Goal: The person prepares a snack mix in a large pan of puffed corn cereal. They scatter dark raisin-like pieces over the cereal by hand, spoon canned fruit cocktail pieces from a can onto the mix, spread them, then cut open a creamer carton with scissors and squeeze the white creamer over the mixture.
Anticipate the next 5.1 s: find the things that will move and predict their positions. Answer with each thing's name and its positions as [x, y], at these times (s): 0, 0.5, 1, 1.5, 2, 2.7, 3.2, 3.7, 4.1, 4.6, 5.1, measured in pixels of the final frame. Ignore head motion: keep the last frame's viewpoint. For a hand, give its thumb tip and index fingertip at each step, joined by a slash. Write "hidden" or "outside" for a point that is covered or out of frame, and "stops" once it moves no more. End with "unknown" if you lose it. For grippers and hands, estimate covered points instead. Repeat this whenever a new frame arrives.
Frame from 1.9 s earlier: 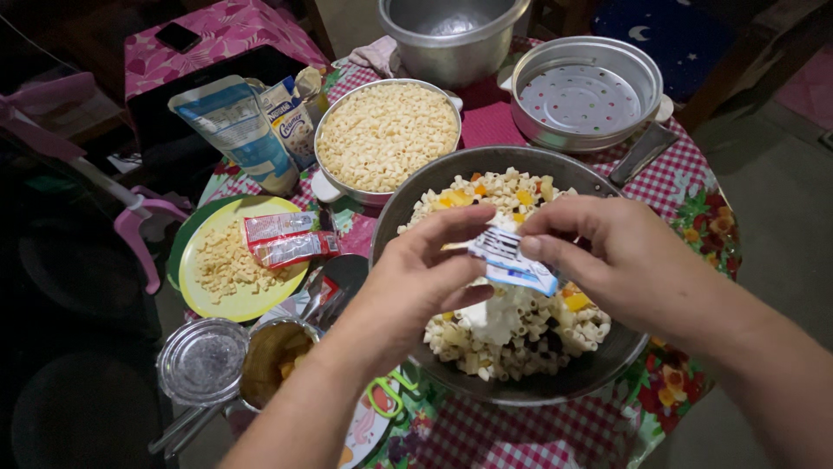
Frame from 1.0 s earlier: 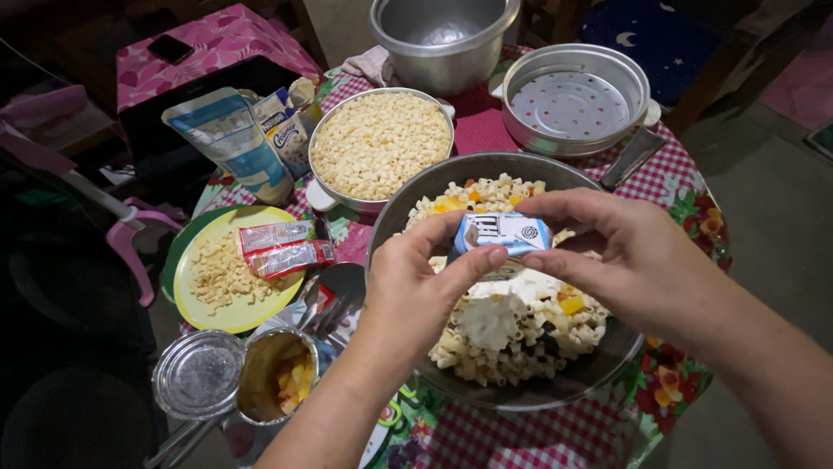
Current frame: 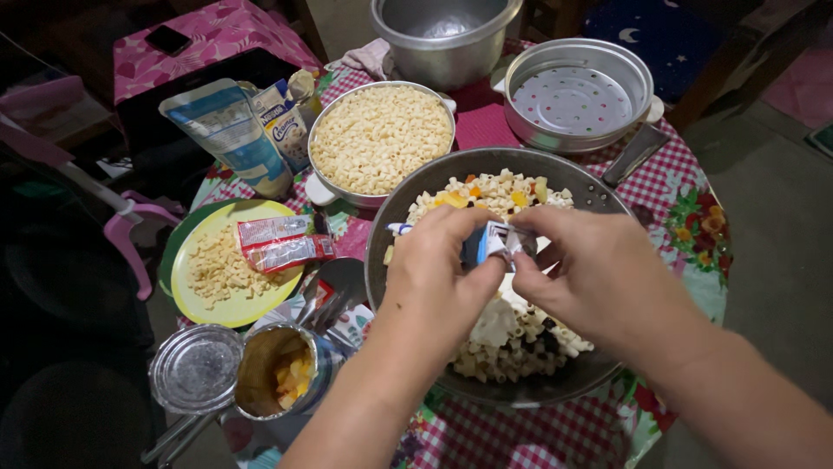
blue and white Nestlé cream carton: [495, 244] [484, 248] [504, 257] [495, 260] [507, 258] [516, 256] [490, 247] [491, 242] [488, 245] [492, 240] [500, 244]
left hand: [493, 261]/[491, 221] [464, 232]/[471, 214] [486, 234]/[492, 215] [489, 247]/[490, 218] [508, 252]/[510, 223] [505, 249]/[506, 224] [471, 235]/[475, 214] [460, 231]/[467, 210] [511, 274]/[486, 216] [513, 268]/[492, 227] [503, 251]/[498, 228]
right hand: [514, 266]/[513, 227] [496, 288]/[495, 245] [512, 292]/[522, 252] [498, 279]/[513, 267] [514, 269]/[529, 258] [538, 264]/[546, 260] [519, 257]/[516, 229] [528, 254]/[517, 217] [524, 243]/[521, 223] [524, 227]/[535, 220] [527, 255]/[518, 219]

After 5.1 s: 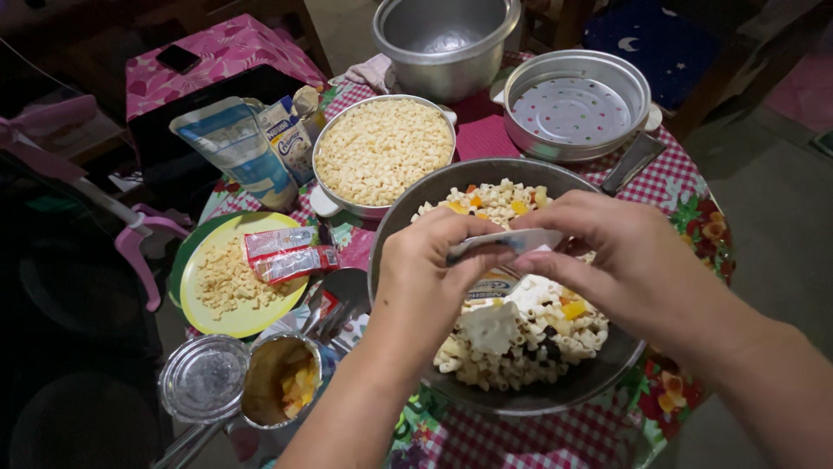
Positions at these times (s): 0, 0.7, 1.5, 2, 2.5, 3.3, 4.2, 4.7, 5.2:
blue and white Nestlé cream carton: [500, 253] [500, 245] [505, 261] [511, 256] [504, 244] [511, 231] [504, 222] [508, 207] [518, 194]
left hand: [503, 260]/[497, 237] [495, 230]/[499, 220] [463, 254]/[479, 228] [490, 257]/[496, 241] [472, 256]/[479, 234] [480, 248]/[480, 233] [471, 248]/[474, 228] [467, 245]/[469, 220] [472, 238]/[479, 208]
right hand: [526, 263]/[517, 228] [539, 241]/[525, 217] [552, 263]/[526, 235] [549, 261]/[532, 238] [549, 251]/[528, 224] [542, 240]/[532, 217] [531, 237]/[531, 225] [537, 227]/[521, 202] [535, 223]/[529, 206]

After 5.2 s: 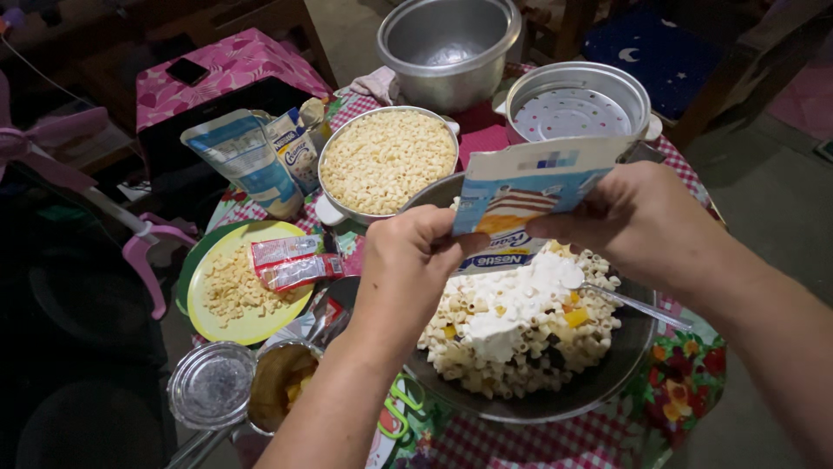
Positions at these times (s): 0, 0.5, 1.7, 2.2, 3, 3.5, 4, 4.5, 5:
blue and white Nestlé cream carton: [521, 203] [524, 187] [542, 168] [544, 169] [553, 173] [567, 174] [514, 230] [510, 226] [515, 217]
left hand: [475, 246]/[482, 217] [466, 245]/[475, 219] [467, 237]/[467, 218] [477, 238]/[464, 225] [487, 228]/[482, 215] [481, 236]/[472, 231] [452, 267]/[448, 263] [500, 224]/[498, 207] [511, 221]/[507, 189]
right hand: [537, 231]/[531, 214] [536, 223]/[528, 206] [523, 218]/[521, 195] [526, 218]/[521, 197] [522, 222]/[523, 199] [528, 220]/[529, 207] [533, 241]/[521, 220] [529, 233]/[524, 227] [559, 202]/[538, 194]

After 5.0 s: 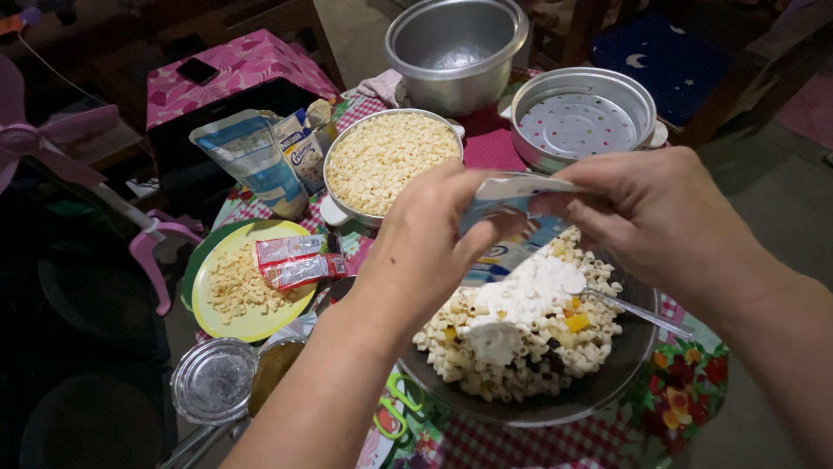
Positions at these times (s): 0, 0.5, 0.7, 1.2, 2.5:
blue and white Nestlé cream carton: [517, 221] [518, 226] [523, 222] [522, 209] [536, 173]
left hand: [512, 225]/[509, 193] [519, 215]/[514, 207] [523, 205]/[520, 196] [515, 215]/[516, 202] [486, 233]/[491, 209]
right hand: [561, 207]/[540, 199] [555, 222]/[537, 197] [566, 216]/[544, 198] [590, 214]/[552, 189] [554, 208]/[543, 202]

